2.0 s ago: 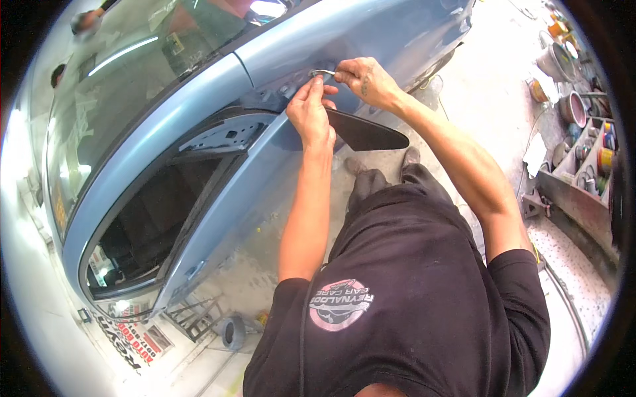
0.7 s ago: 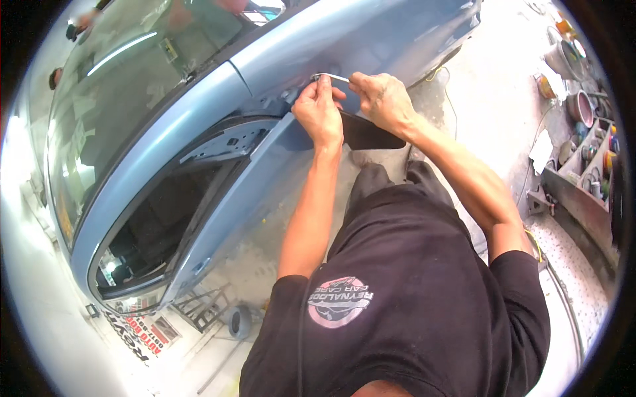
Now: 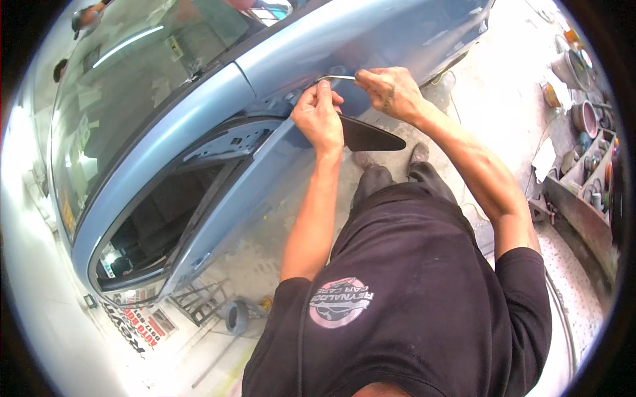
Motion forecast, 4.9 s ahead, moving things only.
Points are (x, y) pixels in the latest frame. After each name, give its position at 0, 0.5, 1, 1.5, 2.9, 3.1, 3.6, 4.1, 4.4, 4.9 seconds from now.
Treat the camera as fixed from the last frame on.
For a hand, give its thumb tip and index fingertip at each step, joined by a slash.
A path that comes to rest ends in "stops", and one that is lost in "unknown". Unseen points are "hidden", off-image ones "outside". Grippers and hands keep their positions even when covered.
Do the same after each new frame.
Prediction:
bent metal pry tool: (350, 77) (351, 80) (351, 73) (340, 95) (349, 78) (350, 74) (336, 117) (373, 109) (357, 103) (352, 98)
black triangular plastic trim panel: (367, 137) (365, 141) (372, 135) (365, 157) (366, 140) (369, 141) (354, 171) (346, 187) (335, 177) (363, 153)
left hand: (326, 82)/(332, 84) (327, 83)/(332, 85) (324, 79)/(333, 82) (325, 103)/(332, 103) (332, 74)/(341, 80) (334, 76)/(341, 77) (325, 104)/(329, 107) (351, 130)/(354, 133) (350, 104)/(358, 107) (337, 80)/(348, 83)
right hand: (363, 85)/(363, 80) (360, 86)/(363, 82) (356, 79)/(368, 77) (352, 98)/(362, 95) (365, 87)/(364, 83) (368, 84)/(364, 78) (348, 130)/(348, 124) (392, 95)/(381, 90) (364, 107)/(367, 102) (362, 113)/(356, 97)

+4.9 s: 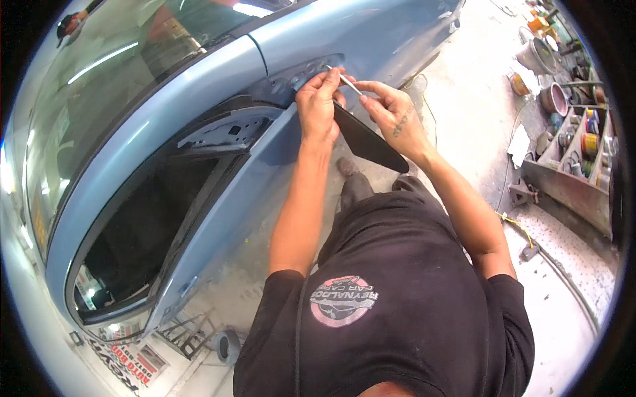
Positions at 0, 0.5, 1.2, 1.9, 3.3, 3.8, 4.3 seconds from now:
bent metal pry tool: (352, 86) (349, 86) (350, 88) (348, 92) (360, 94) (340, 86) (327, 88)
black triangular plastic trim panel: (366, 142) (367, 139) (366, 142) (367, 144) (359, 185) (329, 172) (335, 153)
left hand: (336, 70)/(345, 74) (331, 70)/(341, 74) (333, 72)/(342, 76) (333, 75)/(344, 80) (340, 122)/(340, 120) (326, 100)/(329, 104) (323, 83)/(326, 87)
right hand: (365, 99)/(356, 86) (363, 97)/(352, 85) (366, 101)/(356, 92) (361, 104)/(354, 96) (377, 81)/(363, 77) (348, 95)/(344, 85) (337, 93)/(329, 90)

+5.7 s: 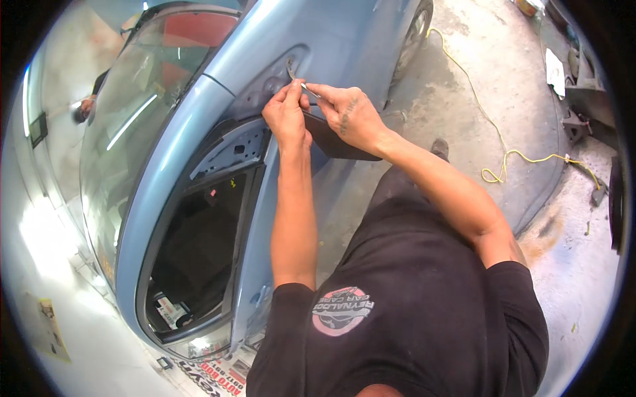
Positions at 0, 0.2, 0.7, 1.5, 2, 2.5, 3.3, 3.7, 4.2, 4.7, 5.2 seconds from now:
black triangular plastic trim panel: (334, 142) (335, 143) (339, 146) (331, 149) (332, 148) (331, 144) (329, 148) (321, 162) (323, 166) (326, 173) (329, 170)
left hand: (297, 81)/(304, 83) (297, 81)/(305, 83) (300, 79)/(309, 80) (300, 83)/(307, 84) (299, 83)/(307, 86) (302, 78)/(309, 80) (301, 80)/(308, 82) (303, 88)/(311, 82) (308, 99)/(310, 79) stops
right hand: (322, 101)/(312, 85) (321, 97)/(309, 88) (320, 98)/(310, 87) (314, 94)/(305, 85) (309, 95)/(301, 86) (312, 90)/(305, 85) (308, 91)/(301, 87) (306, 92)/(300, 85) (308, 91)/(303, 84) (310, 82)/(307, 74) (307, 84)/(308, 66)

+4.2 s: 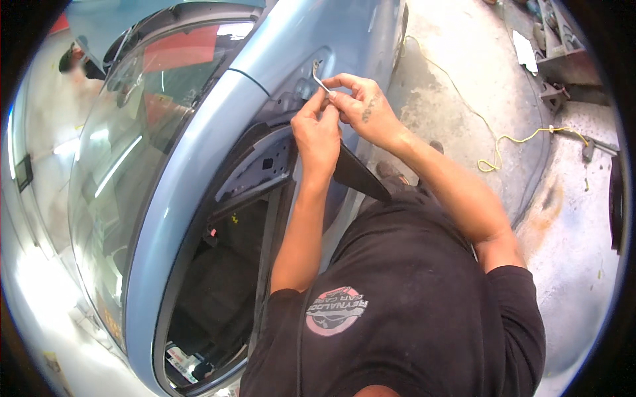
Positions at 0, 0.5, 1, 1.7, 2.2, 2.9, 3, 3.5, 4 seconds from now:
bent metal pry tool: (327, 91) (328, 85) (326, 85) (323, 84) (326, 82) (327, 80) (324, 80) (334, 86) (399, 74)
black triangular plastic trim panel: (356, 174) (361, 180) (365, 175) (362, 172) (367, 170) (368, 166) (360, 164) (360, 186) (371, 135)
left hand: (332, 103)/(330, 84) (336, 104)/(333, 84) (338, 104)/(333, 85) (333, 102)/(324, 79) (334, 104)/(325, 80) (334, 98)/(327, 75) (329, 99)/(324, 75) (329, 118)/(325, 101) (313, 77)/(325, 92)
right hand: (332, 94)/(323, 89) (332, 86)/(325, 80) (332, 87)/(327, 71) (326, 85)/(322, 65) (331, 87)/(325, 67) (328, 83)/(325, 59) (326, 83)/(323, 61) (342, 100)/(336, 82) (409, 78)/(399, 76)

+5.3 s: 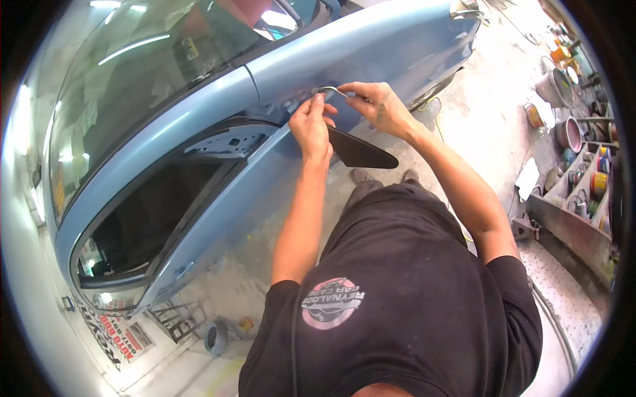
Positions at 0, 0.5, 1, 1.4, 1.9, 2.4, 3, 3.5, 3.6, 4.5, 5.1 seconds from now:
bent metal pry tool: (341, 93) (339, 90) (320, 96) (338, 93) (330, 88) (331, 91) (348, 96) (347, 93) (348, 93) (345, 112) (345, 132)
black triangular plastic trim panel: (359, 152) (360, 150) (353, 138) (367, 140) (367, 134) (368, 135) (365, 137) (371, 136) (370, 136) (377, 157) (342, 220)
left hand: (320, 95)/(328, 96) (318, 98)/(325, 102) (304, 102)/(309, 106) (312, 102)/(316, 102) (317, 92)/(321, 94) (317, 97)/(322, 98) (314, 92)/(323, 97) (309, 94)/(318, 97) (306, 98)/(316, 98) (323, 103)/(329, 104) (330, 174)/(331, 169)
right hand: (350, 99)/(342, 87) (351, 101)/(341, 95) (340, 105)/(331, 100) (347, 93)/(339, 89) (350, 95)/(344, 90) (349, 97)/(347, 93) (359, 99)/(350, 91) (357, 96)/(348, 87) (357, 97)/(348, 89) (359, 116)/(349, 111) (349, 103)/(344, 115)

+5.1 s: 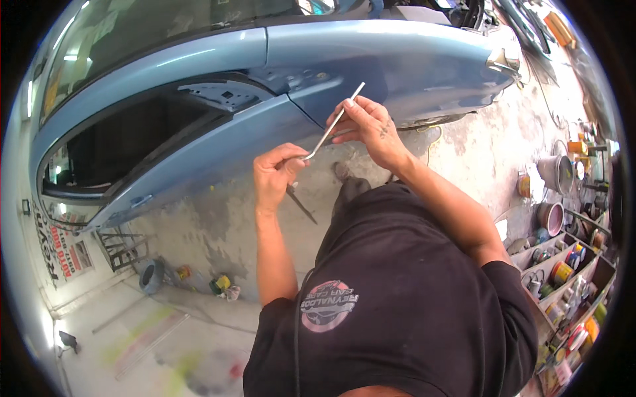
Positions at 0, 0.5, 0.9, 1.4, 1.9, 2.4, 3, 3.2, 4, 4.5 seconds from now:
bent metal pry tool: (334, 123) (349, 99) (351, 94) (354, 89) (354, 90) (352, 90) (349, 96) (348, 97) (339, 104) (336, 104)
black triangular plastic trim panel: (300, 203) (339, 158) (349, 152) (365, 139) (367, 133) (372, 126) (365, 134) (353, 142) (333, 153) (333, 139)
left hand: (304, 157)/(308, 152) (336, 91)/(341, 96) (345, 83)/(353, 90) (336, 78)/(347, 81) (335, 79)/(346, 83) (332, 80)/(345, 85) (330, 83)/(344, 89) (330, 83)/(343, 89) (329, 86)/(339, 98) (328, 87)/(338, 97)
right hand: (349, 99)/(340, 108) (356, 109)/(358, 115) (362, 104)/(359, 103) (369, 98)/(359, 90) (372, 96)/(360, 91) (371, 97)/(360, 93) (364, 104)/(354, 96) (363, 109)/(354, 98) (345, 121)/(344, 107) (342, 122)/(340, 108)

